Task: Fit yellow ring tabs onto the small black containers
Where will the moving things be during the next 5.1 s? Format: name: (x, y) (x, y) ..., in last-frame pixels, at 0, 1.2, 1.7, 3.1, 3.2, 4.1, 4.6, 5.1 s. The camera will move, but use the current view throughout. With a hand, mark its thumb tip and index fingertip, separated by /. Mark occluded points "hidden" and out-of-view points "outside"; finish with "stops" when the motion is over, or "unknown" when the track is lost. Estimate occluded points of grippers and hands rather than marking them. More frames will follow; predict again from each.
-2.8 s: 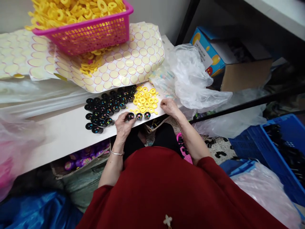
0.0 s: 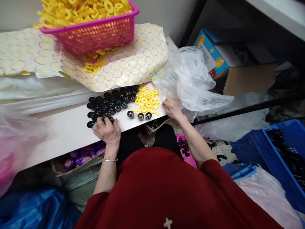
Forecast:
small black container: hidden (129, 124) (151, 126) (124, 125) (119, 122) (122, 117) (123, 116) (125, 117)
translucent white plastic bag: (192, 81) (192, 81) (192, 81) (192, 81) (193, 79) (208, 69) (210, 79) (210, 79)
left hand: (118, 119)/(111, 119) (134, 124)/(128, 119) (155, 128)/(152, 122) (129, 124)/(123, 121) (126, 122)/(119, 119) (129, 115)/(122, 111) (130, 115)/(123, 111) (131, 118)/(124, 112)
right hand: (165, 105)/(162, 107) (162, 107)/(161, 108) (159, 116)/(158, 117) (185, 112)/(182, 112) (185, 105)/(183, 106) (195, 82)/(191, 80) (167, 101)/(164, 99) (171, 105)/(168, 104)

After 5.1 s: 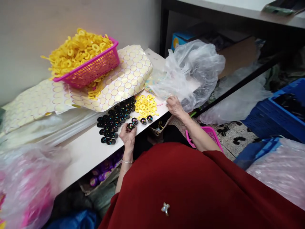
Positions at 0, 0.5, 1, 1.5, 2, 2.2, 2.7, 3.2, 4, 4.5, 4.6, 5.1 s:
small black container: (131, 127) (137, 125) (140, 121) stops
small black container: hidden hidden hidden hidden hidden hidden (122, 127) (140, 129) (131, 128) stops
left hand: (135, 126)/(128, 123) (146, 125)/(131, 116) (149, 119)/(132, 113) (125, 127)/(120, 126) (120, 127)/(116, 129) (119, 128)/(116, 129) (127, 127)/(118, 125) (146, 130)/(134, 121) (136, 127)/(131, 125) (126, 129)/(119, 129) (118, 131)/(111, 132) (118, 131)/(115, 132)
right hand: (167, 105)/(164, 104) (163, 106)/(161, 107) (162, 104)/(160, 106) (160, 105)/(159, 106) (160, 108)/(159, 108) (159, 107)/(158, 109) (155, 107)/(153, 109) (143, 125)/(143, 128) (161, 105)/(159, 107) (161, 107)/(160, 109) stops

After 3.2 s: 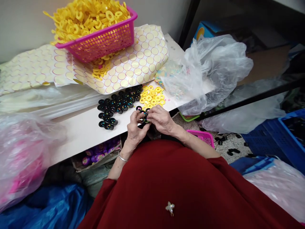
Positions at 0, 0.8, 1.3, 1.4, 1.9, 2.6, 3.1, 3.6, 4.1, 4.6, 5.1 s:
small black container: (143, 121) (133, 117) stops
small black container: hidden hidden hidden hidden hidden hidden (124, 119) (137, 123) (150, 124) (153, 122) (154, 123)
left hand: (149, 123)/(139, 111) (139, 118)/(134, 114) (128, 117)/(120, 116) (119, 117)/(112, 117) (120, 117)/(116, 118) (128, 119)/(125, 115) (131, 119)/(125, 116) (142, 123)/(136, 118) (155, 127)/(151, 120) (158, 125)/(153, 119) (158, 126)/(157, 120)
right hand: (148, 117)/(147, 121) (169, 99)/(166, 102) (169, 102)/(167, 104) (168, 102)/(167, 104) (170, 102)/(169, 105) (171, 102)/(170, 105) (161, 107)/(159, 109) (168, 105)/(166, 107) (171, 102)/(168, 102) (166, 107)/(164, 108) (157, 121)/(157, 125)

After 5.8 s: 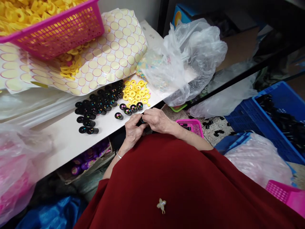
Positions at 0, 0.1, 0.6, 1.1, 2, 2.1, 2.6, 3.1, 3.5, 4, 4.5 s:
small black container: (141, 121) (142, 121) (130, 118) (106, 117) (108, 115) stops
small black container: (92, 130) (92, 130) (92, 130) (92, 131) (92, 131) (91, 132) (130, 123) (143, 122) (142, 122) (122, 123) (115, 123)
left hand: (147, 122)/(145, 117) (147, 122)/(146, 117) (137, 119)/(130, 113) (112, 115)/(107, 113) (99, 126)/(93, 133) (98, 126)/(94, 132) (132, 124)/(127, 120) (147, 124)/(145, 118) (146, 125)/(145, 120) (127, 123)/(121, 120) (123, 122)/(111, 117)
right hand: (146, 118)/(146, 123) (146, 119)/(145, 123) (152, 101)/(151, 102) (152, 94)/(150, 97) (154, 93)/(151, 94) (154, 93)/(151, 94) (147, 103)/(147, 105) (148, 120)/(148, 123) (146, 122)/(146, 126) (148, 104)/(147, 103) (131, 100)/(128, 97)

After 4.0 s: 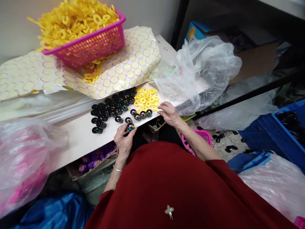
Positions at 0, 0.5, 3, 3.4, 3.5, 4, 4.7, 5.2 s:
small black container: (131, 127) (123, 126) (134, 113) stops
yellow ring tab: hidden hidden hidden hidden hidden hidden (158, 121) (156, 111)
left hand: (135, 128)/(130, 124) (131, 126)/(121, 120) (136, 113)/(130, 109) (132, 114)/(130, 111) (133, 115)/(129, 111) (140, 125)/(135, 120) (158, 117)/(155, 116) (148, 112)/(146, 111)
right hand: (157, 111)/(155, 110) (141, 106)/(138, 103) unknown

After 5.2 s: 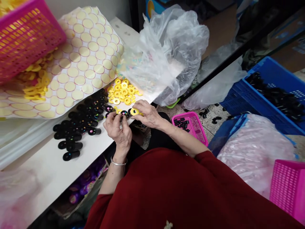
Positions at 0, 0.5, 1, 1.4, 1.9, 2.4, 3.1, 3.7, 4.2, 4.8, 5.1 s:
small black container: (132, 113) (129, 113) (132, 111) (133, 110) (135, 109) (135, 109) (125, 114) (123, 113) (122, 114) hidden hidden
yellow ring tab: (135, 112) (131, 111) (133, 109) (134, 108) (138, 105) (137, 108) (138, 110) (137, 109) (137, 109) (138, 105) (139, 105)
left hand: (125, 116)/(123, 115) (130, 117)/(127, 112) (127, 108)/(129, 109) (131, 107)/(132, 113) (135, 105)/(136, 111) (133, 104)/(137, 111) (133, 105)/(137, 109) (134, 105)/(136, 106) stops
right hand: (131, 117)/(130, 111) (132, 115)/(130, 112) (134, 111)/(131, 110) (134, 110)/(130, 108) (137, 108)/(132, 104) (134, 101)/(137, 108) (135, 102)/(135, 106) (135, 101)/(136, 108) (133, 103)/(136, 107) (134, 111)/(136, 108) (135, 110)/(140, 108)

